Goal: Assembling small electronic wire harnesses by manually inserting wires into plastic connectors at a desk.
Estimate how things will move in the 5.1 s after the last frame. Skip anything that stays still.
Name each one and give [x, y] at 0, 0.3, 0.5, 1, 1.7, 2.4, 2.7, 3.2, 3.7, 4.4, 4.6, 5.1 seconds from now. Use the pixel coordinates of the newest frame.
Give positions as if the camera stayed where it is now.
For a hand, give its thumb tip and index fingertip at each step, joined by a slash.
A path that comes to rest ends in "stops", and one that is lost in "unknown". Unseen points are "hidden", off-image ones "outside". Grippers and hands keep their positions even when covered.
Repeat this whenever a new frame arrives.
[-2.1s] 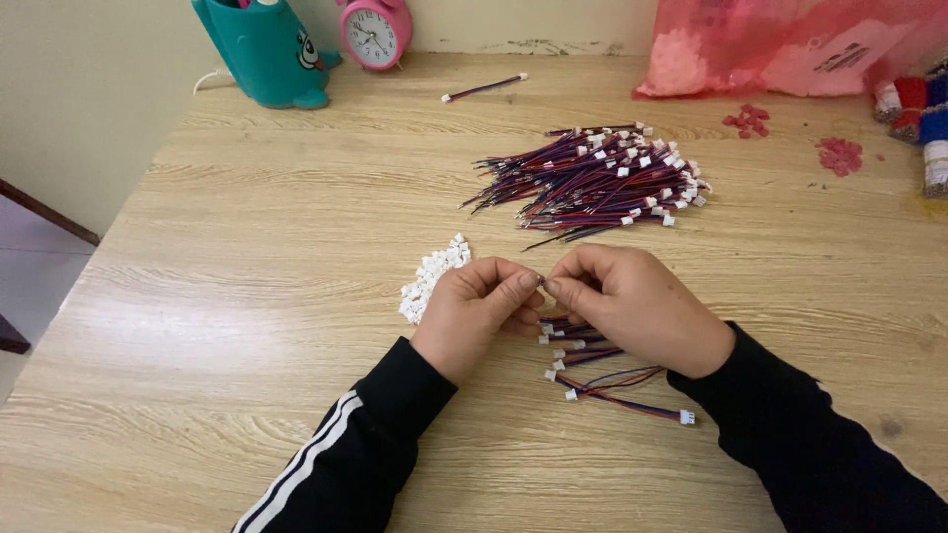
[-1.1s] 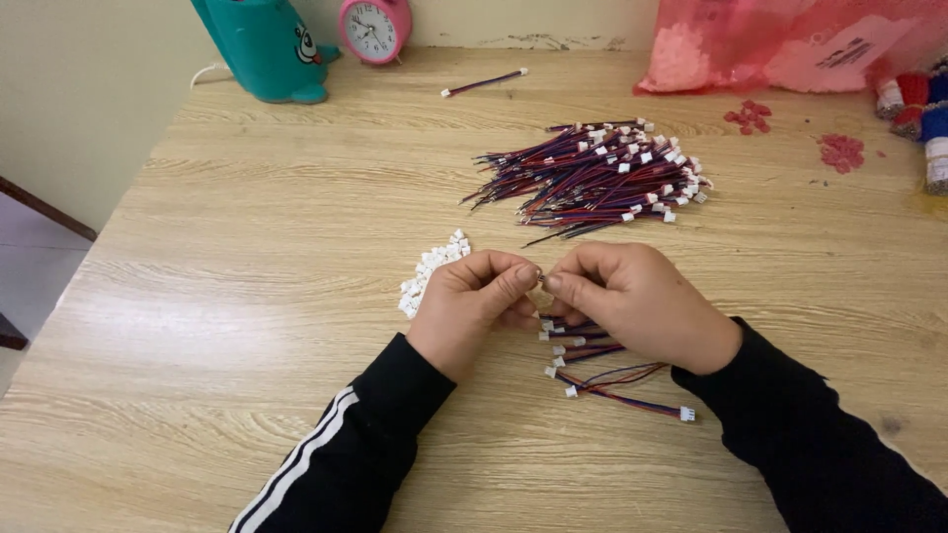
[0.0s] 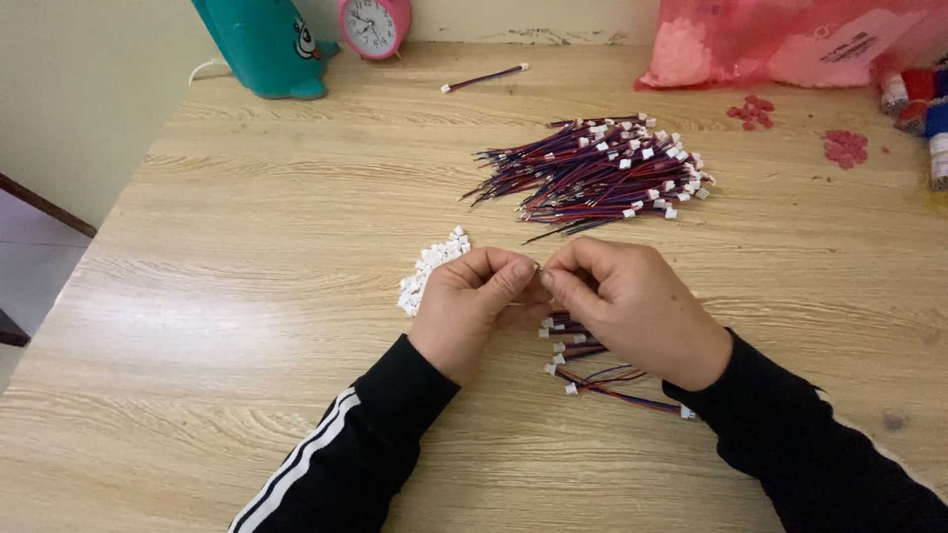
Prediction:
red, blue and black wire harness: [542, 271] [541, 269] [580, 288] [589, 303] stops
red, blue and black wire harness: hidden hidden hidden [580, 217] [582, 203] [582, 186] [591, 181] [576, 232] [570, 231] [557, 247] stops
left hand: [534, 259]/[538, 273] [533, 258]/[538, 269] [524, 261]/[527, 269] [530, 275]/[534, 274] [516, 227]/[520, 204] [567, 243]/[577, 227] [536, 226]/[535, 220] [577, 250]/[581, 238] [502, 243]/[506, 257] [515, 232]/[530, 236] [533, 251]/[537, 244] [538, 245]/[539, 244]
right hand: [548, 273]/[545, 285] [552, 271]/[544, 282] [581, 264]/[572, 258] [635, 224]/[629, 206] [649, 195]/[639, 192] [642, 174]/[630, 173] [669, 158]/[652, 167] [588, 228]/[578, 234] [640, 208]/[634, 221] [575, 247]/[569, 261] [574, 246]/[571, 263] [565, 244]/[562, 259]

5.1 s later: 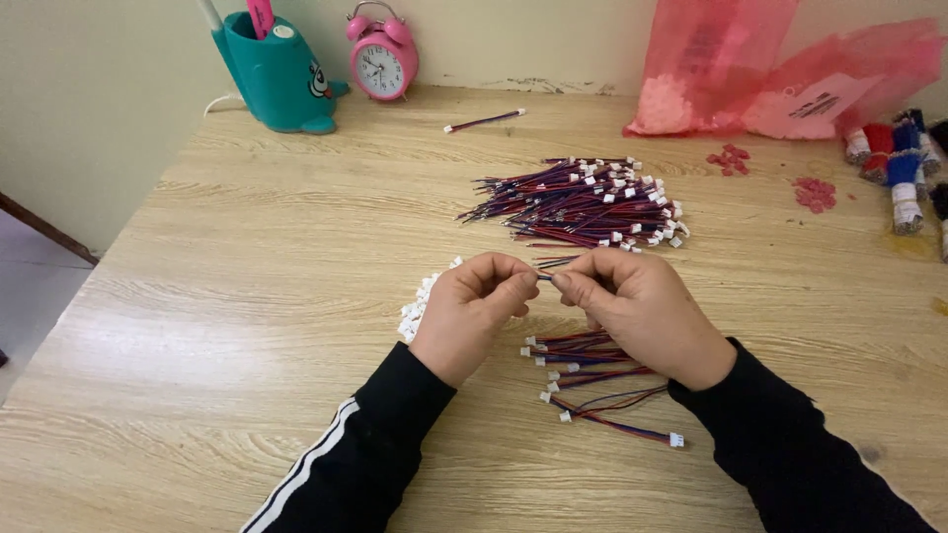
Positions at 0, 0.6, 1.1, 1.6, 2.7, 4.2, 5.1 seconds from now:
left hand: [535, 278]/[536, 277] [523, 275]/[527, 274] [529, 271]/[532, 274] [532, 278]/[534, 279] [509, 262]/[518, 259] [472, 256]/[455, 246] [510, 276]/[514, 256]
right hand: [560, 278]/[557, 292] [554, 273]/[547, 271] [566, 266]/[556, 269] [564, 283]/[555, 284] [573, 277]/[565, 285] [560, 288]/[562, 302] [564, 286]/[566, 298]

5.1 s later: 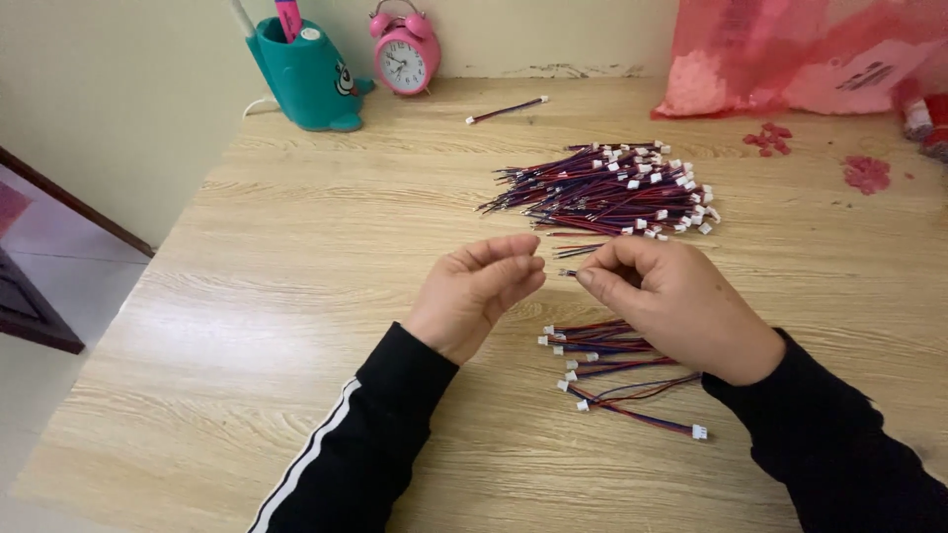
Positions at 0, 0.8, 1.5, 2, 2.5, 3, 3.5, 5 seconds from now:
small white plastic connector: hidden [536, 275] [538, 270] [546, 275] [550, 280] [551, 285] [556, 287] [560, 290]
left hand: [528, 265]/[533, 245] [537, 278]/[545, 263] [535, 274]/[548, 252] [539, 276]/[549, 264] [544, 281]/[554, 269] [548, 288]/[553, 274] stops
right hand: [583, 274]/[585, 287] [586, 281]/[579, 291] [583, 282]/[577, 291] [580, 285]/[574, 296] [581, 280]/[576, 292] [583, 287]/[584, 298] stops

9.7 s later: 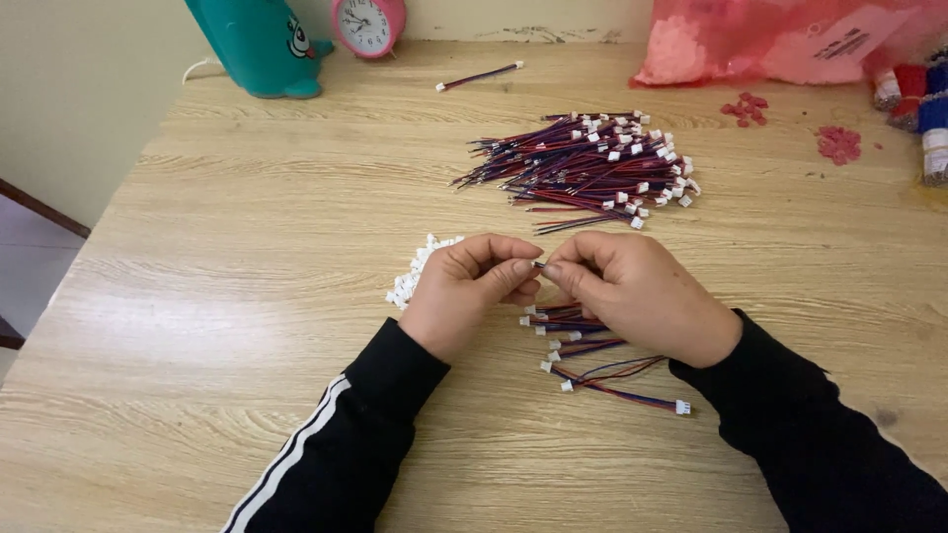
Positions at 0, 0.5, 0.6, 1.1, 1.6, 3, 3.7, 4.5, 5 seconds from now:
red, blue and black wire harness: [542, 265] [542, 264] [542, 265] [549, 268] [541, 257] [588, 269] [564, 294] stops
red, blue and black wire harness: hidden hidden hidden [574, 210] [574, 210] [574, 210] [580, 206] [541, 210] [496, 276]
small white plastic connector: [536, 262] [536, 261] [536, 262] [544, 264] [532, 254] [528, 257] [517, 296] stops
left hand: [526, 263]/[532, 253] [526, 261]/[533, 251] [526, 262]/[532, 253] [532, 265]/[542, 256] [522, 252]/[530, 232] [521, 250]/[527, 250] [527, 269]/[529, 273] [528, 235]/[514, 184] [543, 263]/[540, 273]
right hand: [558, 268]/[550, 282] [558, 269]/[551, 285] [557, 272]/[549, 282] [560, 268]/[554, 279] [559, 261]/[550, 270] [631, 202]/[622, 193] [629, 224]/[640, 215] [584, 220]/[593, 187] [563, 281]/[557, 225]

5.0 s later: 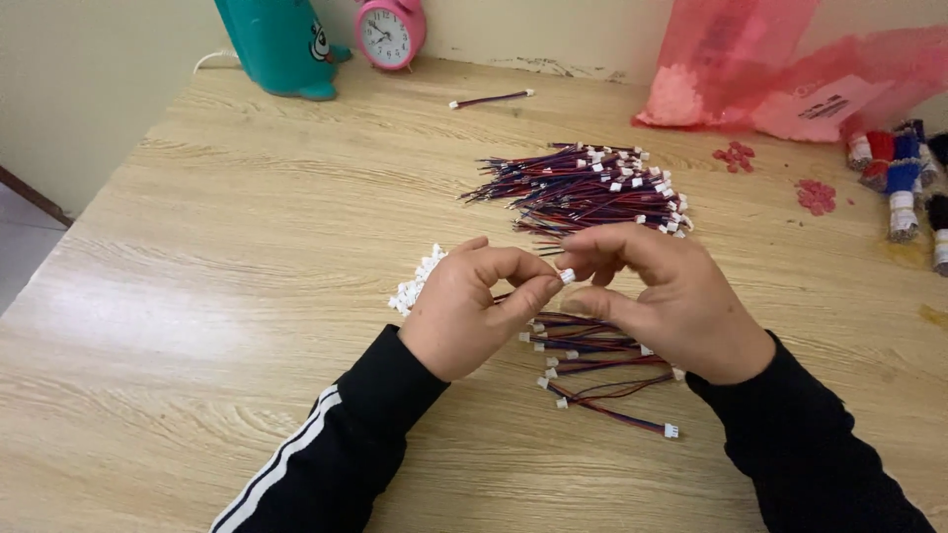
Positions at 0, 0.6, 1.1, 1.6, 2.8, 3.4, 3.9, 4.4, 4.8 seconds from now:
red, blue and black wire harness: [511, 292] [567, 251] [560, 280] [556, 271] [546, 266] stops
left hand: [556, 283]/[551, 293] [509, 260]/[508, 270] [526, 278]/[528, 289] [523, 260]/[534, 259] [527, 258]/[534, 266] [530, 259]/[535, 262] [530, 258]/[537, 258] [536, 263]/[540, 254] [534, 265]/[537, 264]
right hand: [573, 301]/[572, 248] [628, 246]/[627, 245] [575, 270]/[576, 233] [563, 267]/[558, 280] [562, 271]/[557, 268] [563, 259]/[551, 252] [559, 259]/[550, 262] [567, 252]/[560, 257] [570, 267]/[557, 266]

